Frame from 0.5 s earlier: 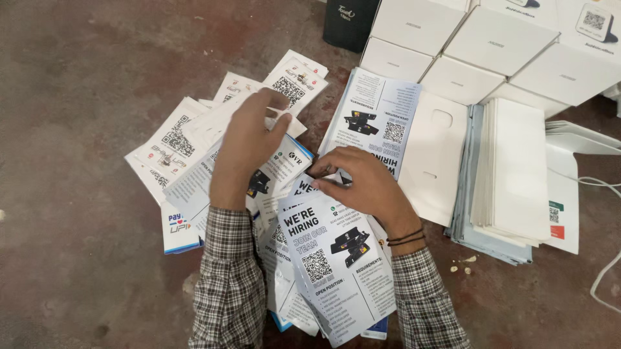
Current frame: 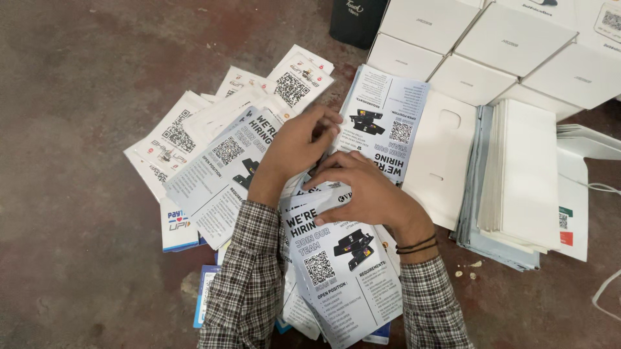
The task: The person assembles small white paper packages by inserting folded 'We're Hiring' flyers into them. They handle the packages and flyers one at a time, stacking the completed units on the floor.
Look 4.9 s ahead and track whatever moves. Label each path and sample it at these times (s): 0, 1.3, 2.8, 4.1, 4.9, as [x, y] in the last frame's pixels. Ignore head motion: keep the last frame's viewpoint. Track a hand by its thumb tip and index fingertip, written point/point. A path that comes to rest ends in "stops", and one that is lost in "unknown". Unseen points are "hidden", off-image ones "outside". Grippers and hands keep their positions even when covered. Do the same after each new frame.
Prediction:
bunch of We're Hiring flyers: [342, 262] [374, 109] [378, 117] [394, 94] [393, 117]
left hand: [334, 132]/[338, 121] [325, 113]/[322, 84] [320, 104]/[318, 112] [347, 130]/[340, 83] [353, 147]/[350, 110]
right hand: [320, 228]/[310, 194] [428, 114]/[436, 105] [418, 116]/[430, 106] [405, 115]/[416, 94] [410, 130]/[440, 94]

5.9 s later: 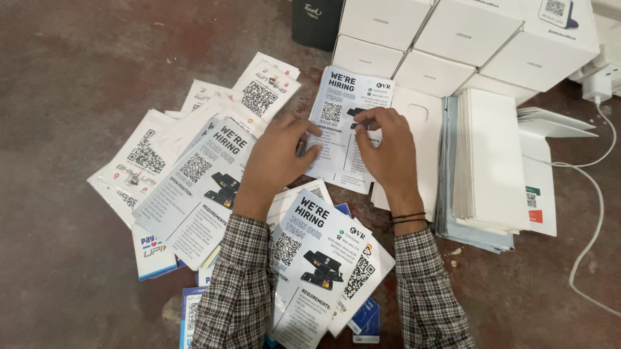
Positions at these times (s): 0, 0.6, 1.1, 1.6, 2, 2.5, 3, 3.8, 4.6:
bunch of We're Hiring flyers: [310, 267] [310, 267] [310, 267] [300, 269] [300, 265] [346, 123] [345, 101] [320, 126] [358, 109]
We're Hiring flyer: [199, 189] [199, 189] [199, 189] [199, 189] [199, 189] [199, 189] [199, 189] [199, 189] [214, 178]
left hand: [318, 150]/[316, 135] [295, 120]/[301, 114] [292, 119]/[301, 113] [293, 118]/[302, 113] [286, 112]/[295, 109] [258, 96]/[287, 97] [306, 119]/[282, 84] [312, 124]/[287, 76] [243, 146]/[229, 112]
right hand: [357, 129]/[358, 121] [306, 245]/[292, 195] [307, 249]/[290, 198] [302, 244]/[293, 188] [303, 225]/[310, 203] [398, 127]/[393, 112] [386, 135]/[385, 120] [351, 157]/[351, 129] [367, 137]/[371, 122]

